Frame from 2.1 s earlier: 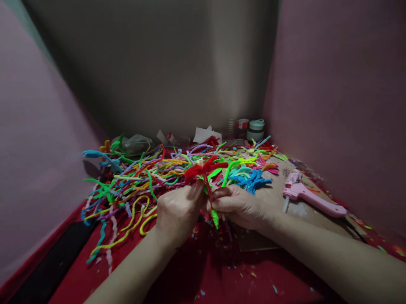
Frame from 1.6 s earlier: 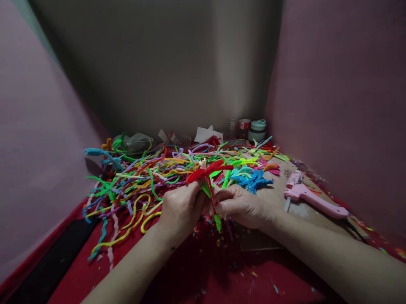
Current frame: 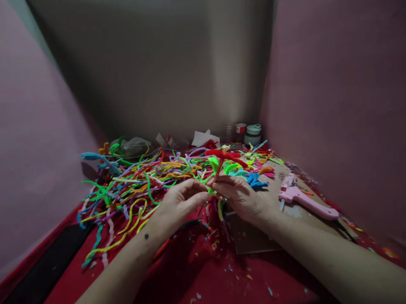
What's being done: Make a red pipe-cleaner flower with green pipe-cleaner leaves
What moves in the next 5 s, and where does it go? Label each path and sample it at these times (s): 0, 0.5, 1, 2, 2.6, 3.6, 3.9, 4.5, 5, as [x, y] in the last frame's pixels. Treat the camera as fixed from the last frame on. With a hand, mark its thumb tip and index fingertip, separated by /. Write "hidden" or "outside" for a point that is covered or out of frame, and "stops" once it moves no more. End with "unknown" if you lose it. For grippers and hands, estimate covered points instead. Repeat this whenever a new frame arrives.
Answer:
left hand: [210, 194]/[209, 195] [206, 199]/[206, 202] [212, 193]/[208, 204] [208, 197]/[209, 206] [211, 196]/[207, 208] [212, 195]/[207, 210] [212, 196]/[206, 211] [217, 198]/[217, 198] [214, 199]/[216, 202]
right hand: [214, 188]/[209, 185] [213, 190]/[211, 195] [211, 191]/[207, 190] [211, 193]/[204, 189] [212, 194]/[206, 188] [212, 194]/[207, 190] [214, 194]/[205, 186] [214, 190]/[207, 187] [214, 191]/[208, 188]

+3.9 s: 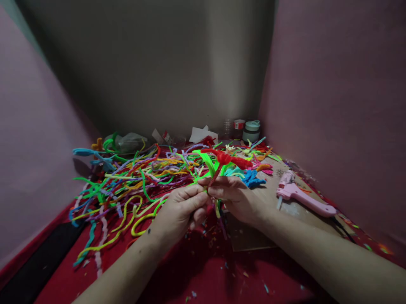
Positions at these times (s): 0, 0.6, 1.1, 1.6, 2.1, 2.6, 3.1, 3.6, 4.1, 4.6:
left hand: [209, 193]/[202, 209] [213, 195]/[213, 196] [210, 196]/[212, 199] [209, 192]/[206, 204] [208, 194]/[207, 203] [207, 197]/[208, 195] [206, 192]/[204, 203] [208, 195]/[204, 206] [206, 198]/[207, 198] [207, 191]/[203, 205]

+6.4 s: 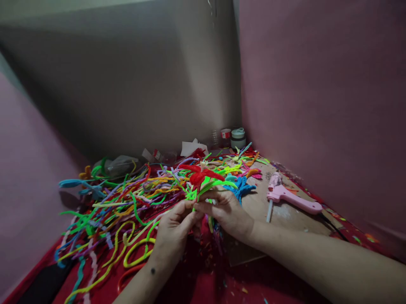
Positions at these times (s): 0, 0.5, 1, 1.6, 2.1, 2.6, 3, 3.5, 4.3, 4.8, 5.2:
red pipe-cleaner flower with green leaf: [200, 178] [198, 190] [184, 208] [187, 213] [188, 211] [187, 209] [204, 175] [205, 175] [206, 175] [210, 178] [211, 179]
left hand: [202, 210]/[202, 212] [200, 214]/[200, 203] [154, 213]/[168, 225] [171, 218]/[178, 213] [171, 223]/[170, 233] [153, 194]/[168, 207] [198, 211]/[199, 207] [198, 214]/[201, 217] [198, 211]/[202, 220] [197, 217]/[201, 220] [198, 208]/[194, 222]
right hand: [195, 206]/[195, 207] [194, 210]/[191, 214] [194, 223]/[194, 235] [190, 230]/[192, 242] [193, 228]/[201, 240] [191, 227]/[197, 242] [197, 203]/[196, 205] [198, 203]/[194, 206] [198, 203]/[197, 209] [197, 205]/[194, 206] [194, 207]/[191, 209]

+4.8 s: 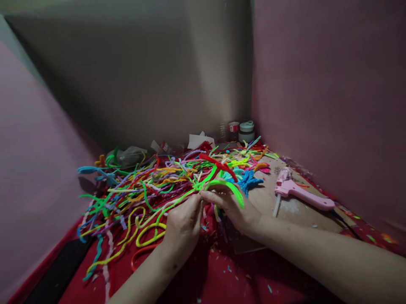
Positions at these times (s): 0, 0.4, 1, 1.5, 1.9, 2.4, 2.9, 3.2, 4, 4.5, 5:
red pipe-cleaner flower with green leaf: [218, 169] [218, 170] [216, 169] [215, 171] [212, 169] [209, 167] [208, 167] [211, 168] [214, 169] [218, 170] [218, 168]
left hand: [204, 205]/[207, 208] [206, 197]/[201, 209] [205, 201]/[207, 213] [206, 205]/[208, 208] [208, 200]/[206, 214] [202, 196]/[204, 208] [203, 201]/[206, 213] [209, 202]/[210, 209] [204, 196]/[207, 207] [202, 201]/[205, 215] [207, 204]/[210, 209]
right hand: [204, 194]/[201, 194] [202, 195]/[198, 197] [206, 196]/[202, 194] [205, 195]/[200, 192] [204, 195]/[196, 194] [205, 197]/[202, 190] [205, 200]/[203, 195] [205, 197]/[204, 193] [204, 198]/[204, 202] [206, 204]/[201, 202] [205, 196]/[203, 194]

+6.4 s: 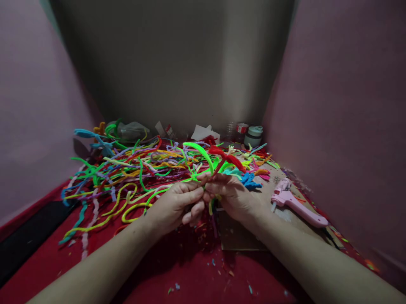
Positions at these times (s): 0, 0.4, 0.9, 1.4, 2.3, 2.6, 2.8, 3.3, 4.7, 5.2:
left hand: [205, 189]/[207, 203] [203, 183]/[207, 197] [206, 186]/[205, 199] [203, 188]/[204, 200] [206, 191]/[203, 203] [206, 185]/[202, 196] [206, 185]/[203, 194] [205, 186]/[205, 195] [209, 192]/[209, 194] [205, 189]/[204, 200]

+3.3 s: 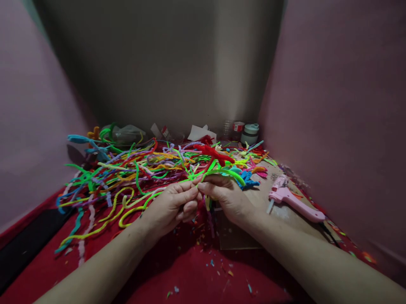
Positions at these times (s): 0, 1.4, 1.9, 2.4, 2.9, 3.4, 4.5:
right hand: [200, 185]/[197, 189] [203, 184]/[197, 184] [199, 185]/[192, 185] [201, 182]/[191, 181] [201, 188]/[202, 188] [207, 184]/[198, 187] [201, 185]/[191, 185]

